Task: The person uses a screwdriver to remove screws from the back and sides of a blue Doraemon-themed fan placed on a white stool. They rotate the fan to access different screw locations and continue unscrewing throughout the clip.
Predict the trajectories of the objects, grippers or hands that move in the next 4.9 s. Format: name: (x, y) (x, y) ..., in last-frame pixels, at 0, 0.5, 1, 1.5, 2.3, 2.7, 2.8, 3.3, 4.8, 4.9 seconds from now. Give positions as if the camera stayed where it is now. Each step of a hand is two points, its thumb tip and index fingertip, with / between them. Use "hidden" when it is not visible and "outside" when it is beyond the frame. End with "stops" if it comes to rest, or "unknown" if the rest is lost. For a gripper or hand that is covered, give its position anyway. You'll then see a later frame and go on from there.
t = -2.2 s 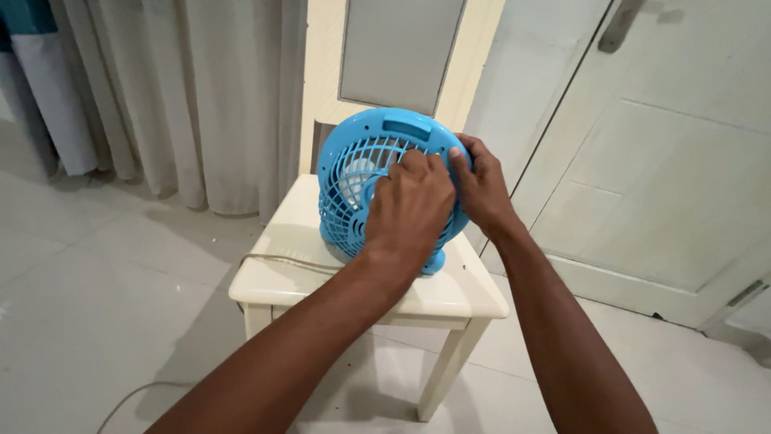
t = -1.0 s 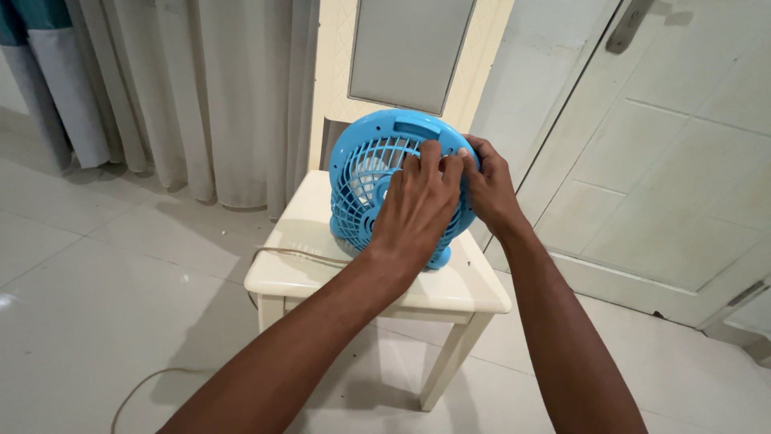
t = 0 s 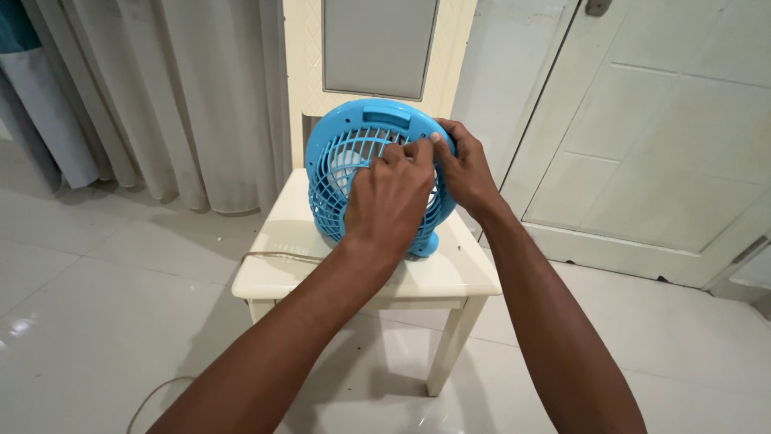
left hand: (409, 168)/(408, 150) (419, 165)/(400, 160) (404, 171)/(404, 154) (425, 165)/(405, 160) (424, 157)/(397, 168) (409, 178)/(418, 144) (410, 172)/(417, 146) (414, 169)/(399, 154) (423, 153)/(396, 162) (416, 164)/(399, 155)

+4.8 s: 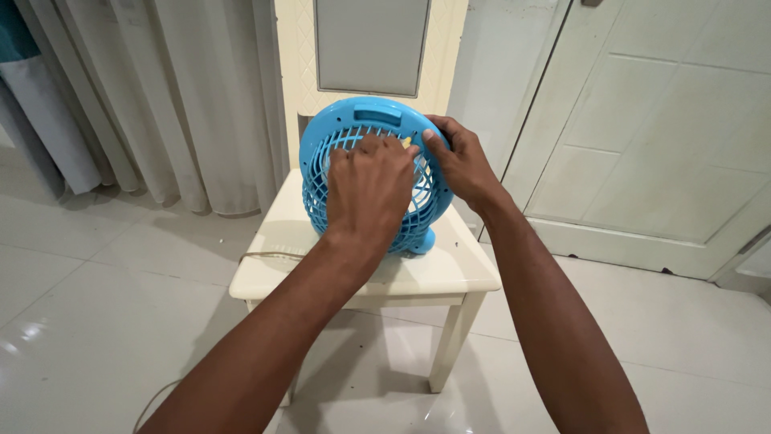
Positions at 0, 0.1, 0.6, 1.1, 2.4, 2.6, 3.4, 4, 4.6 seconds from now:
small yellow screwdriver: (406, 143) (408, 144) hidden hidden (404, 142) (404, 143) (402, 146) (394, 140) (268, 110)
left hand: (413, 149)/(386, 159) (406, 161)/(389, 152) (412, 153)/(393, 156) (394, 170)/(390, 152) (409, 146)/(382, 161) (414, 153)/(385, 158) (410, 151)/(384, 167) (389, 144)/(370, 162) (278, 132)/(264, 123)

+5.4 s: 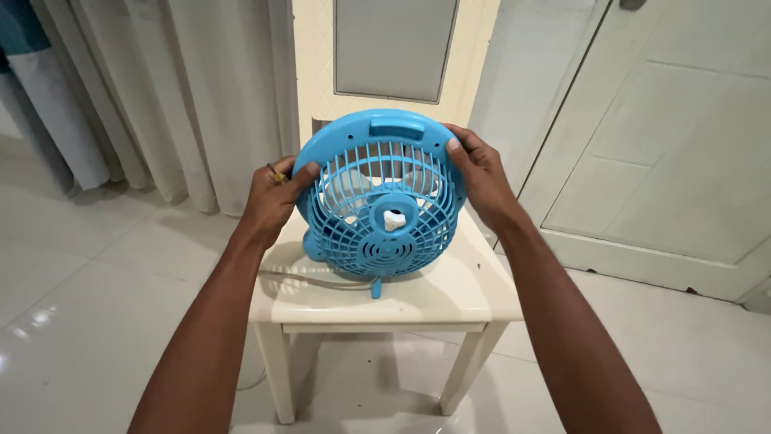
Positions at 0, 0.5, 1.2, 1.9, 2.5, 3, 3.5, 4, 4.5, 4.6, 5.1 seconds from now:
blue plastic desk fan: (382, 194) (394, 200) (430, 249) (419, 227) (380, 206) (375, 207) stops
small yellow screwdriver: (277, 176) (308, 186) (429, 266) (385, 228) (310, 216) (295, 224) (287, 225) (283, 228) stops
tiny dark screw: hidden hidden hidden (451, 306) hidden hidden hidden hidden hidden hidden (492, 285)
left hand: (316, 165)/(321, 166) (363, 175)/(354, 159) (458, 266)/(454, 223) (433, 232)/(413, 189) (366, 197)/(336, 175) (348, 198)/(326, 183) (335, 199)/(316, 189) (331, 200)/(315, 192) stops
right hand: (449, 141)/(436, 129) (480, 154)/(460, 150) (496, 214)/(467, 202) (500, 234)/(480, 229) (411, 322)/(402, 304) (423, 313)/(421, 314) (429, 307)/(426, 301) (492, 289)/(495, 275) (492, 284)/(494, 269) (490, 284)/(493, 269) (498, 280)/(500, 269)

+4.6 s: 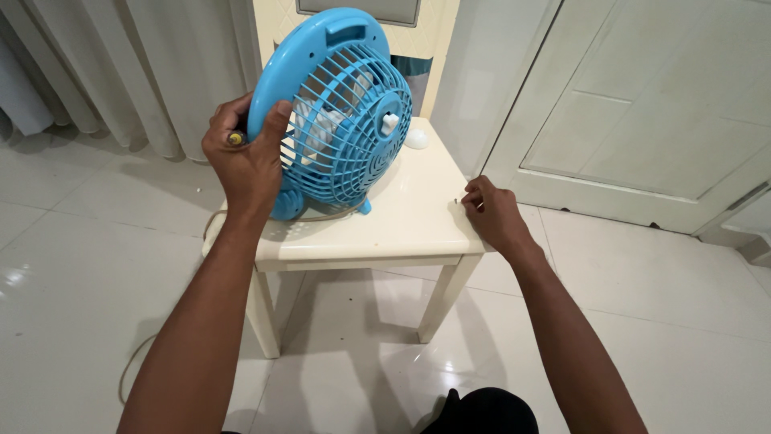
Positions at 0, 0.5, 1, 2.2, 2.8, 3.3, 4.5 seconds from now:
blue plastic desk fan: (334, 113) (333, 113) (344, 121) (360, 130) (369, 131) (374, 126) (367, 126)
small yellow screwdriver: (235, 139) (233, 139) (235, 122) (241, 92) (262, 86) (286, 66) hidden
tiny dark screw: hidden (468, 203) (451, 204) stops
left hand: (286, 104)/(270, 98) (281, 105)/(265, 97) (279, 98)/(279, 92) (262, 95)/(261, 78) (258, 107)/(246, 84) (290, 102)/(276, 82) (309, 72)/(289, 75)
right hand: (466, 204)/(470, 190) (475, 201)/(476, 190) (473, 130)/(476, 123) (331, 26)/(348, 24) (343, 23)/(359, 24) (340, 19)/(356, 22) (335, 18)/(346, 20)

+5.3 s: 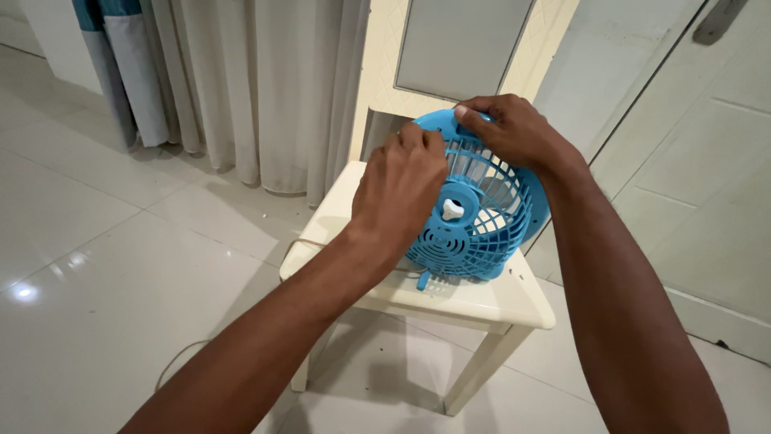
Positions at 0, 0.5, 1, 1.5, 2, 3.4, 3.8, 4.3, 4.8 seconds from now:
left hand: (417, 164)/(420, 145) (411, 169)/(424, 138) (417, 155)/(409, 151) (419, 157)/(420, 137) (417, 156)/(413, 147) (422, 145)/(404, 143) (415, 169)/(423, 147) (435, 144)/(408, 159) (412, 171)/(417, 137)

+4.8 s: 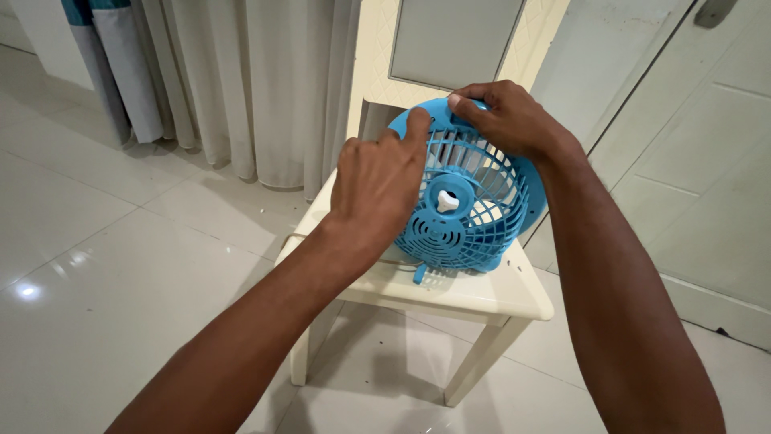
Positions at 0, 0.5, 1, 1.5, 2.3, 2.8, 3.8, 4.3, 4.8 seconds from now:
left hand: (406, 163)/(410, 127) (422, 129)/(395, 143) (401, 159)/(406, 132) (423, 140)/(402, 140) (403, 158)/(406, 130) (413, 149)/(408, 135) (399, 165)/(411, 130) (423, 148)/(409, 137) (398, 164)/(403, 136)

